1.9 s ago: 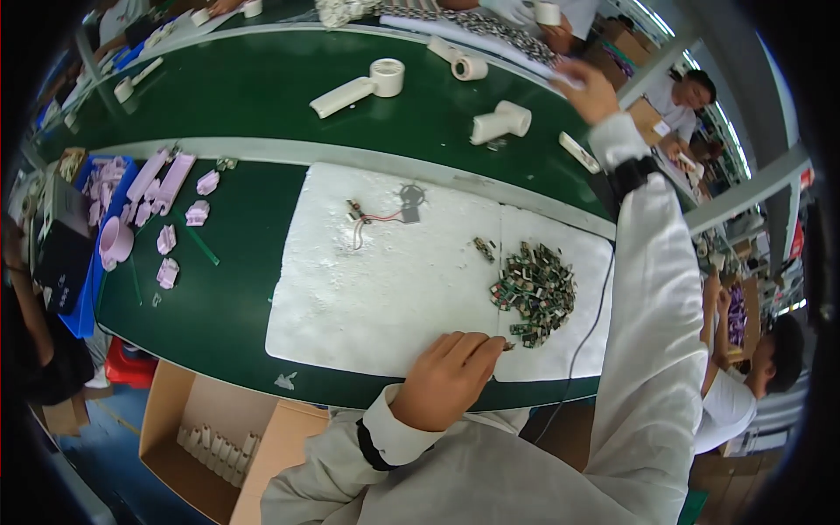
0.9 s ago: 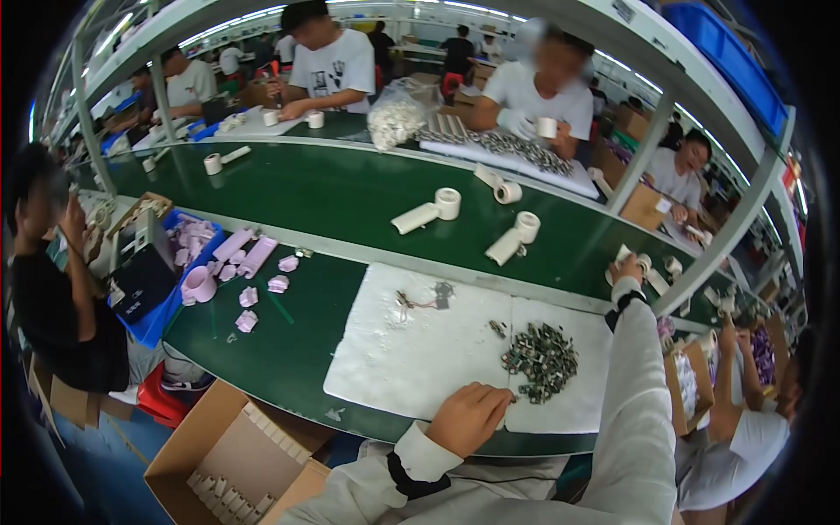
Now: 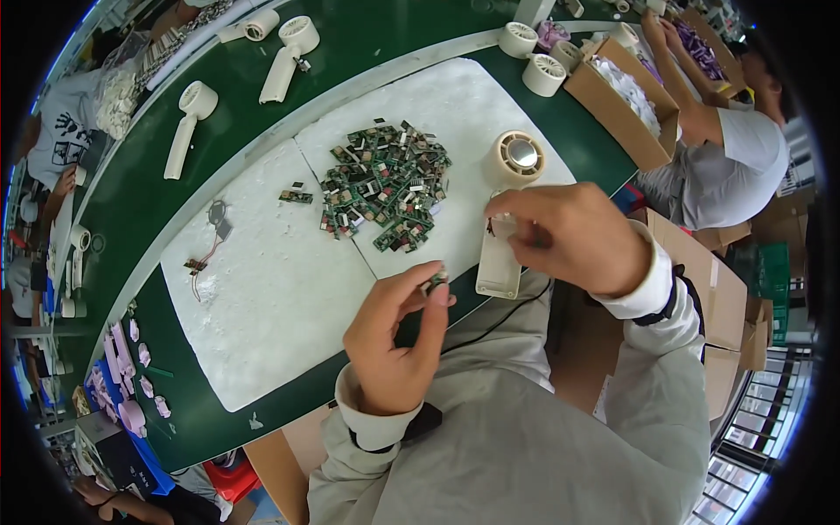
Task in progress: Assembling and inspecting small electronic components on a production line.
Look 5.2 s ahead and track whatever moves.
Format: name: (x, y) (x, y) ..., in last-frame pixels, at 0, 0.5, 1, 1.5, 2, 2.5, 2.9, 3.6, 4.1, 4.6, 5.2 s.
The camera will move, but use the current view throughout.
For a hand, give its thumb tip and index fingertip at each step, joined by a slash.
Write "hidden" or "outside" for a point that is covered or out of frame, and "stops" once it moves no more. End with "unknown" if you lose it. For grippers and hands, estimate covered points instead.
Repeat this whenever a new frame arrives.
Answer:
cream handheld fan housing: (508, 210) (494, 216) (494, 216) (494, 242) (499, 247) (490, 250) (490, 251) (494, 244) (496, 243) (498, 239) (505, 253)
small green circuit board: (436, 280) (489, 286) (474, 275) (467, 259) (478, 263) (475, 272) (463, 264) (464, 258) (464, 257) (473, 259) (484, 278)
left hand: (438, 293)/(435, 264) (490, 292)/(497, 268) (477, 288)/(475, 259) (461, 273)/(456, 241) (467, 281)/(471, 250) (464, 290)/(476, 260) (460, 283)/(463, 253) (462, 279)/(457, 244) (463, 277)/(458, 242) (467, 279)/(467, 247) (472, 297)/(482, 266)
right hand: (529, 239)/(501, 219) (502, 246)/(481, 233) (487, 234)/(481, 223) (489, 267)/(489, 255) (500, 273)/(500, 264) (498, 280)/(497, 264) (491, 274)/(493, 261) (504, 286)/(489, 278) (500, 276)/(493, 266) (495, 264)/(494, 247) (502, 281)/(501, 263)

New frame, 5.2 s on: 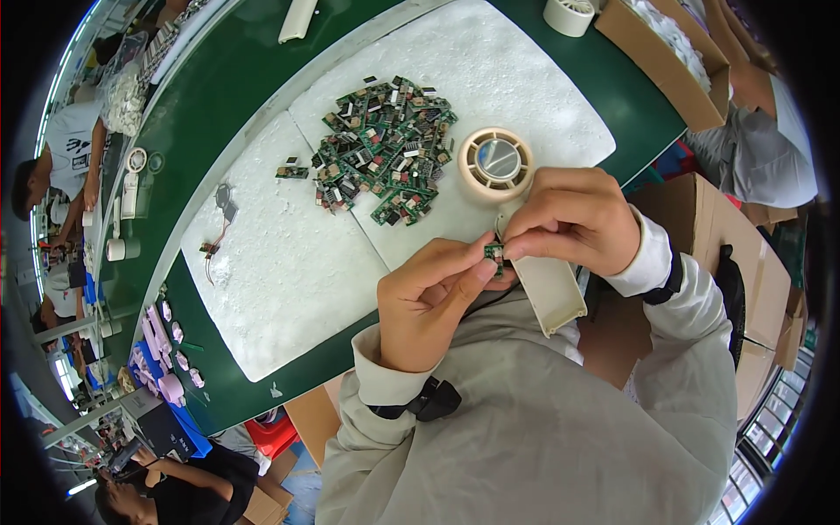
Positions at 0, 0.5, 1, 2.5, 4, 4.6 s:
cream handheld fan housing: (520, 226) (443, 263) (501, 53) outside stops
small green circuit board: (495, 253) (510, 245) hidden hidden hidden hidden
cream handheld fan housing: (298, 18) (298, 18) (298, 18) (555, 105) (522, 196) (512, 186)
small green circuit board: hidden hidden hidden (391, 266) (474, 223) (486, 225)
left hand: (482, 274)/(492, 241) (494, 268)/(500, 234) (407, 232)/(397, 199) (403, 278)/(389, 249) (486, 233)/(475, 203) (487, 245)/(482, 218)
right hand: (514, 258)/(513, 239) (527, 250)/(528, 236) (538, 12)/(518, 21) (592, 165)/(553, 71) (512, 221)/(505, 208) (504, 217)/(500, 204)

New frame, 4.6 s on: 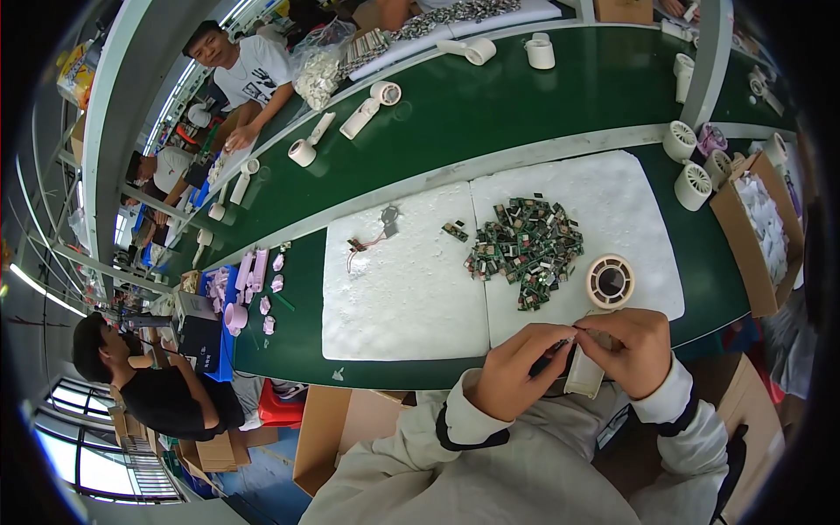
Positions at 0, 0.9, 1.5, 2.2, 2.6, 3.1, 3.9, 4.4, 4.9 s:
cream handheld fan housing: (600, 319) (605, 317) (595, 327) (590, 330) (589, 344) (592, 335) (592, 337) (592, 326) (614, 329)
small green circuit board: (571, 339) (545, 339) (558, 325) (562, 338) (561, 353) (563, 340) (569, 343) (570, 340) (592, 345)
left hand: (565, 353)/(571, 332) (550, 348)/(553, 325) (552, 338)/(558, 306) (548, 346)/(565, 322) (543, 362)/(563, 343) (548, 356)/(564, 333) (557, 353)/(571, 328) (552, 353)/(571, 330) (575, 359)/(590, 335)
right hand: (585, 339)/(587, 328) (589, 328)/(594, 321) (586, 337)/(590, 330) (582, 349)/(585, 339) (576, 366)/(582, 349) (582, 353)/(585, 338) (592, 349)/(598, 339) (591, 351)/(596, 340) (605, 348)/(608, 340)

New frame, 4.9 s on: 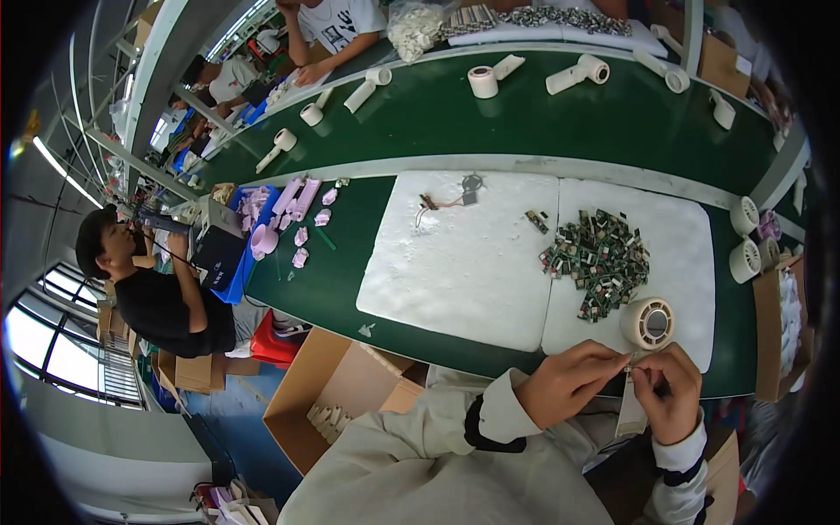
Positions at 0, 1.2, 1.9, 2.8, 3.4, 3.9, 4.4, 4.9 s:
cream handheld fan housing: (642, 361) (670, 360) (647, 108) (647, 108) (647, 108) (647, 108) (647, 108) hidden
small green circuit board: (627, 369) (668, 353) hidden hidden hidden hidden hidden hidden
cream handheld fan housing: (577, 74) (577, 74) (577, 74) (623, 76) (677, 70) (676, 317) (669, 312) (660, 343)
small green circuit board: hidden hidden (525, 303) (533, 322) (516, 323) (504, 316) (471, 311) (577, 355)
left hand: (607, 378)/(630, 358) (553, 276)/(552, 239) (506, 318)/(507, 295) (518, 338)/(520, 312) (511, 337)/(510, 310) (500, 321)/(509, 302) (464, 319)/(468, 299) (567, 359)/(579, 333)
right hand: (635, 375)/(641, 368) (676, 358)/(683, 355) (579, 127)/(578, 126) (636, 80)/(625, 77) (714, 86)/(718, 81) (668, 377)/(668, 383) (646, 337)/(648, 321) (619, 367)/(618, 358)

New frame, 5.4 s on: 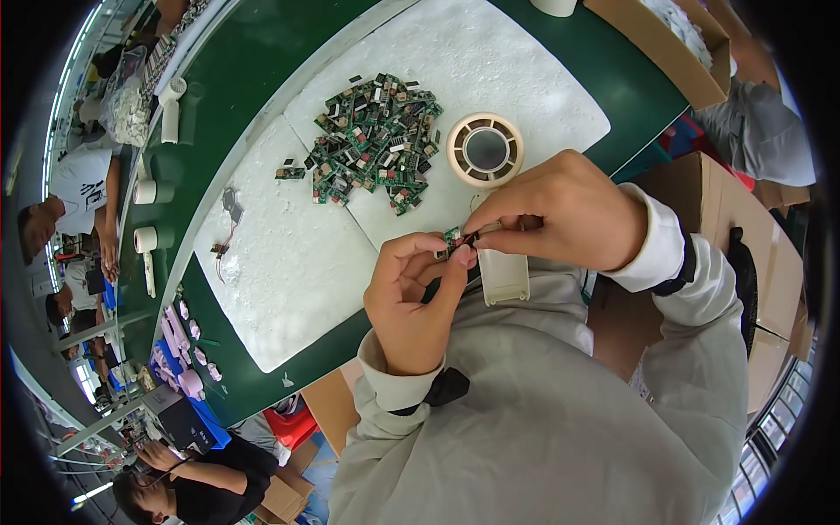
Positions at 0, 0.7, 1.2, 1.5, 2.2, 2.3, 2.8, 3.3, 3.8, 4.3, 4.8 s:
cream handheld fan housing: (495, 203) (492, 217) (489, 223) (486, 228) (477, 218) (477, 216) (472, 221) (474, 220) (473, 219) (499, 188) outside
small green circuit board: (454, 241) (454, 238) (464, 253) (472, 260) (464, 243) (466, 243) (465, 244) (466, 243) (474, 235) (548, 198) outside
left hand: (463, 261)/(442, 239) (456, 256)/(443, 218) (452, 268)/(451, 234) (460, 279)/(465, 248) (461, 265)/(457, 225) (461, 263)/(458, 224) (461, 264)/(453, 229) (461, 264)/(450, 228) (466, 260)/(462, 230) (352, 242)/(320, 191) (325, 176)/(319, 170)
right hand: (494, 241)/(482, 226) (492, 238)/(480, 232) (493, 251)/(485, 239) (496, 254)/(491, 243) (497, 246)/(487, 239) (495, 239)/(494, 226) (493, 237)/(482, 224) (491, 242)/(481, 229) (497, 245)/(487, 232) (560, 189)/(555, 176) outside

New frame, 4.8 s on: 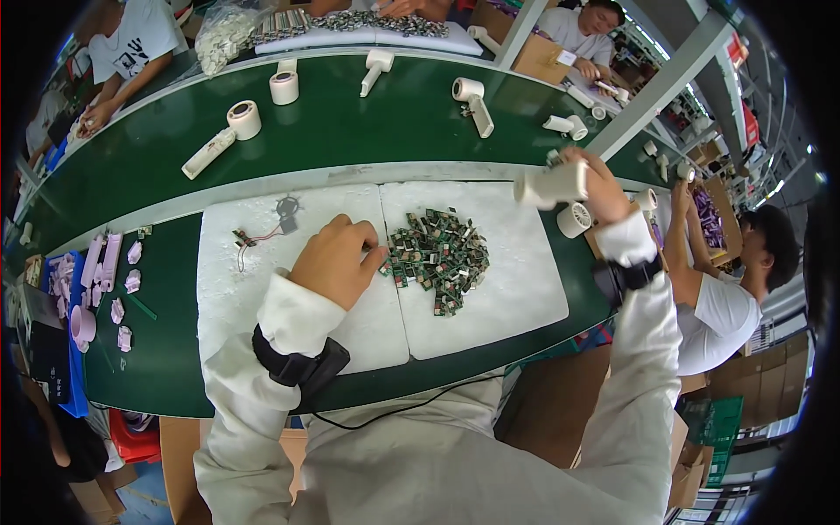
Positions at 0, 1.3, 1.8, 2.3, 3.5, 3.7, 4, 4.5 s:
cream handheld fan housing: (551, 185) (430, 88) hidden hidden hidden hidden hidden hidden
cream handheld fan housing: (283, 83) (305, 70) (245, 127) (534, 314) (525, 317) stops
small green circuit board: hidden hidden hidden hidden (482, 379) (474, 360) (480, 337) (497, 338)
left hand: (381, 253)/(374, 246) (378, 267)/(373, 235) (362, 268)/(350, 240) (492, 368)/(508, 355) (483, 385)/(494, 366) (478, 372)/(484, 349) (486, 350)/(487, 328) (495, 346)/(501, 322)
right hand: (568, 155)/(556, 157) (320, 87)/(330, 62) (447, 139)/(424, 96) (559, 311)/(539, 298) (504, 334)/(505, 319) stops

